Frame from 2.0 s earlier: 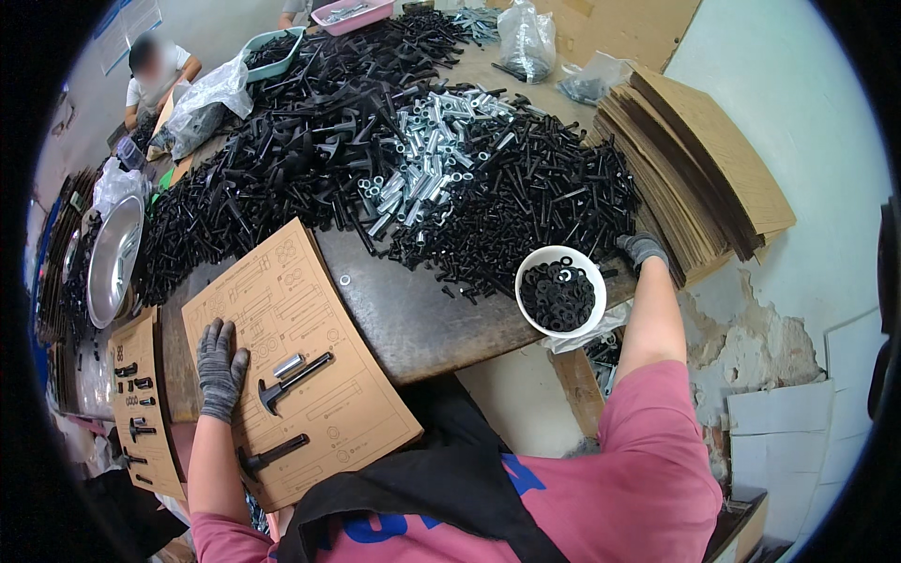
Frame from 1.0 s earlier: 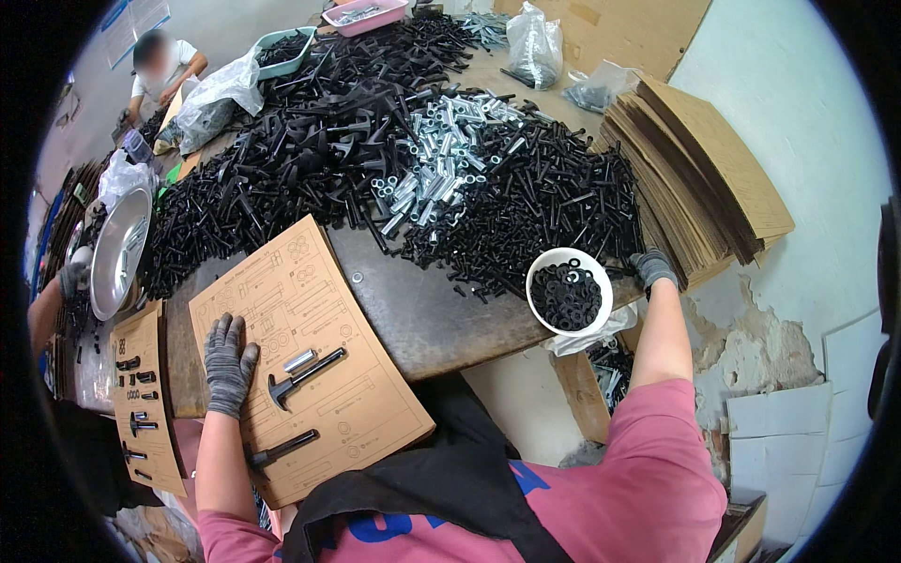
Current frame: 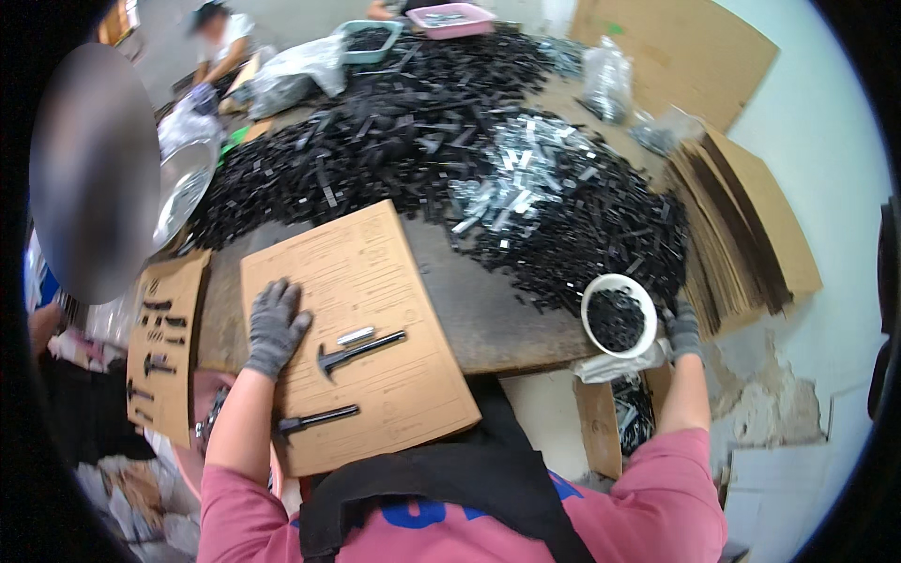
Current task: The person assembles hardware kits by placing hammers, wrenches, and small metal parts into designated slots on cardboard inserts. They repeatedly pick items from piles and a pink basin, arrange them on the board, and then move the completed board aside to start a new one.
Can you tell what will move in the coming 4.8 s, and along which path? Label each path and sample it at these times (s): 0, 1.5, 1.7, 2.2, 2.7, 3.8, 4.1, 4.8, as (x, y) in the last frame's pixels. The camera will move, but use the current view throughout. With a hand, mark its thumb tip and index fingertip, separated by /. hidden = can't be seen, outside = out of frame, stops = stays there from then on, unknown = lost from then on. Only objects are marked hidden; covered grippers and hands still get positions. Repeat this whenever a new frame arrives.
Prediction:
long black bolt: hidden (344, 267) (366, 268) (382, 278) stops
thin black bolt: hidden (380, 278) (386, 280) (391, 304) (395, 302) (383, 301) stops
black hex-head bolt: hidden hidden hidden (442, 285) (474, 317) (334, 436) (338, 450) (341, 451)
left hand: (306, 316)/(293, 287) (339, 279)/(337, 271) (366, 281)/(363, 266) (376, 291)/(367, 274) (379, 311)/(377, 292) (320, 298)/(305, 271) (318, 298)/(304, 271) (308, 304)/(297, 276)
right hand: (665, 310)/(672, 297) (389, 277)/(389, 265) (390, 268)/(389, 254) (437, 293)/(434, 275) (461, 323)/(460, 308) (345, 440)/(336, 428) (359, 449)/(352, 440) (487, 327)/(490, 309)

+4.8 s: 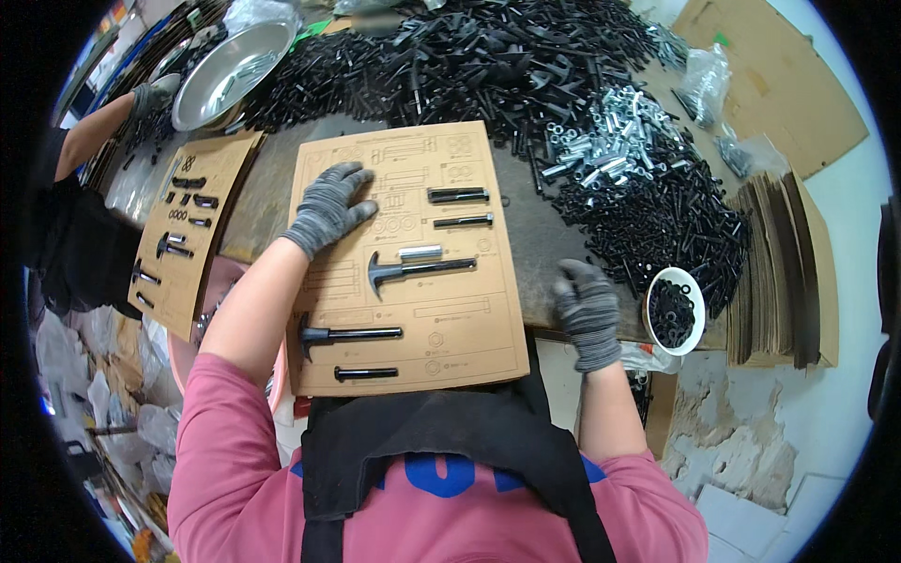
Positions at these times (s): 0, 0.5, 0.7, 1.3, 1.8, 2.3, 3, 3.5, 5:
left hand: (371, 205)/(366, 173) (544, 244)/(558, 220) (580, 264)/(580, 262) (591, 256)/(591, 252) (588, 261)/(586, 260) (534, 212)/(533, 203) (403, 194)/(399, 177) (397, 201)/(391, 185) (400, 215)/(397, 198)
right hand: (558, 283)/(566, 265) (593, 275)/(603, 267) (588, 284)/(594, 269) (589, 283)/(595, 282) (587, 283)/(592, 280) (594, 291)/(594, 286) (555, 249)/(558, 240) (409, 185)/(406, 180) (426, 189)/(423, 184)

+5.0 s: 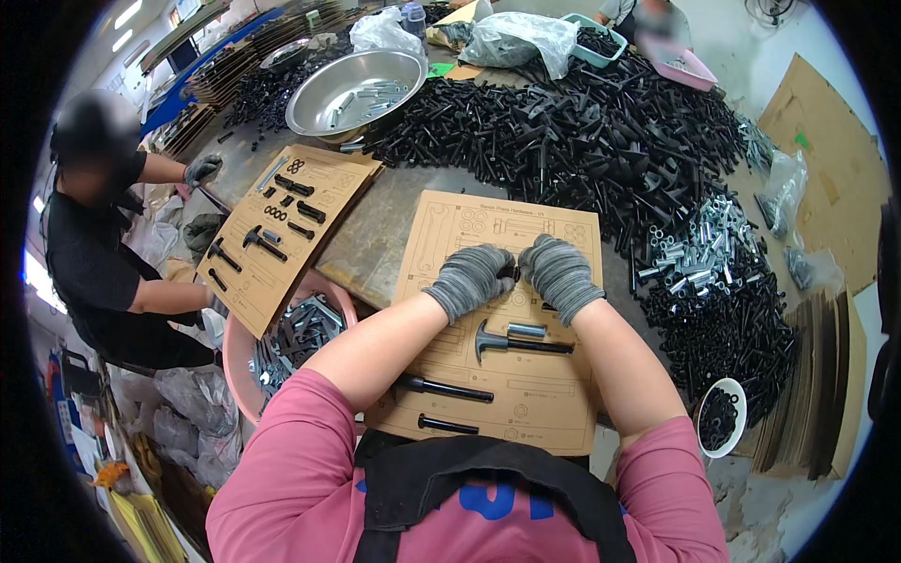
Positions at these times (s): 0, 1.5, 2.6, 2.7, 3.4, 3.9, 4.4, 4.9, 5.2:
left hand: (507, 286)/(506, 268) (515, 278)/(519, 260) (510, 287)/(516, 270) (510, 287)/(516, 271) (515, 285)/(523, 267) (510, 283)/(518, 251) (428, 269)/(426, 243) (410, 276)/(410, 261) (409, 281)/(410, 264)
right hand: (535, 266)/(532, 260) (541, 261)/(547, 259) (623, 368)/(619, 359) (622, 369)/(619, 359) (615, 361)/(615, 352) (624, 361)/(624, 350) (630, 334)/(629, 331) stops

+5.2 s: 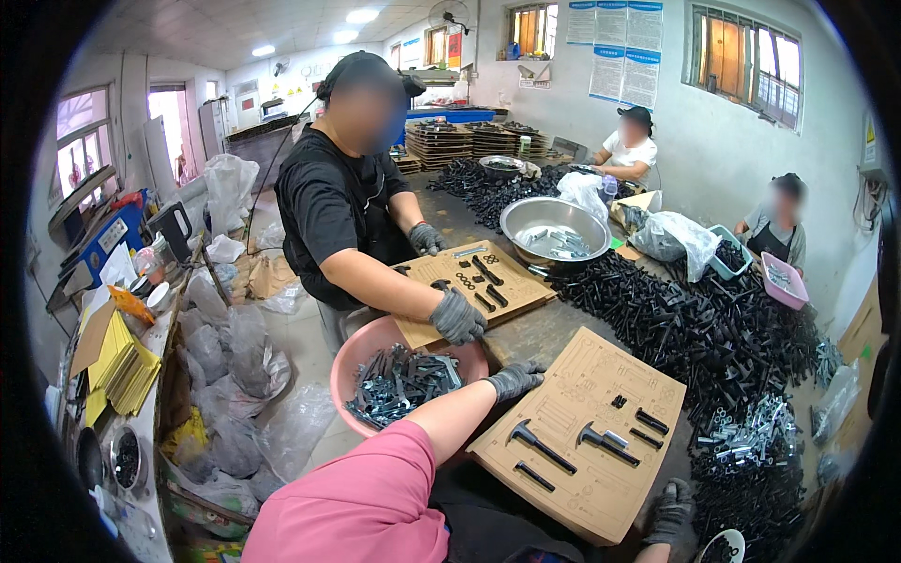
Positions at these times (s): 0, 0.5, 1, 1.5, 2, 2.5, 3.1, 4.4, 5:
left hand: (545, 380)/(548, 371) (544, 379)/(546, 372) (539, 378)/(544, 374) (528, 371)/(532, 368) (533, 372)/(537, 368) (528, 371)/(533, 366) (533, 374)/(538, 371) (678, 444)/(698, 429) (680, 463)/(688, 460)
right hand: (672, 489)/(672, 485) (671, 488)/(670, 485) (669, 489)/(669, 485) (663, 485)/(665, 481) (660, 484)/(662, 480) (657, 484)/(661, 478) (657, 486)/(661, 480) (695, 480)/(697, 473) (688, 487)/(692, 480)

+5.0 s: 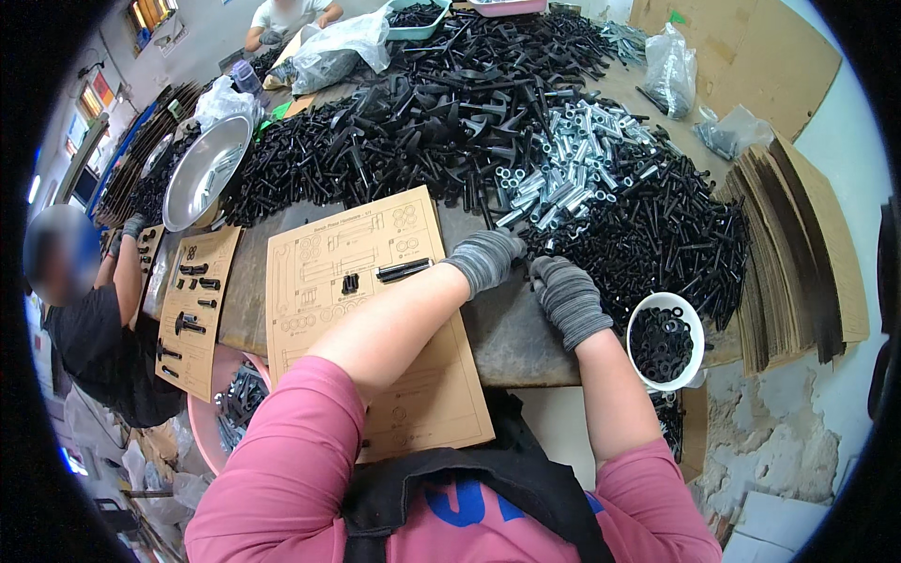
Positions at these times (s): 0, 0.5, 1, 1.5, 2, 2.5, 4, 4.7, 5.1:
bunch of small black screws: hidden (524, 260) (307, 271) (304, 289) (306, 297) stops
left hand: (506, 261)/(515, 249) (518, 258)/(516, 252) (318, 279)/(322, 264) (307, 307)/(314, 287) (308, 307)/(310, 284) (321, 301)/(320, 286) (276, 206)/(258, 197) (279, 208)/(272, 192) (298, 212)/(283, 192)
right hand: (539, 282)/(538, 270) (543, 286)/(545, 278) (461, 260)/(463, 254) (322, 284)/(327, 275) (323, 277)/(325, 271) (338, 279)/(342, 274) (360, 253)/(365, 251) stops

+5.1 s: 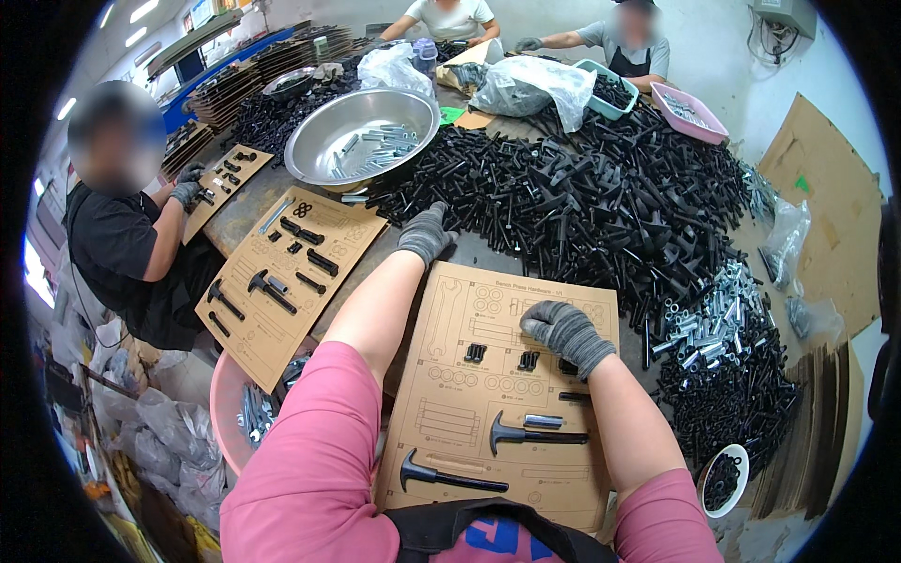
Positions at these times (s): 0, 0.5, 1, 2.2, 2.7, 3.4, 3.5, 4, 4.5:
pair of black bolts: hidden (444, 216) (502, 287) (487, 318) (496, 322) stops
pair of black bolts: hidden hidden (515, 290) (537, 319) (534, 324) (541, 333) stops
left hand: (453, 237)/(442, 206) (444, 232)/(432, 219) (488, 291)/(513, 280) (469, 311)/(494, 297) (478, 327)/(491, 312) (388, 339)/(398, 316) (340, 372)/(347, 352) (335, 423)/(331, 418) (350, 400)/(345, 404)
right hand: (525, 325)/(526, 320) (525, 323)/(525, 319) (516, 300)/(514, 264) (547, 327)/(541, 300) (543, 333)/(540, 314) (574, 334)/(574, 314) (577, 335)/(575, 317) (586, 359)/(581, 340) (592, 387)/(591, 367)

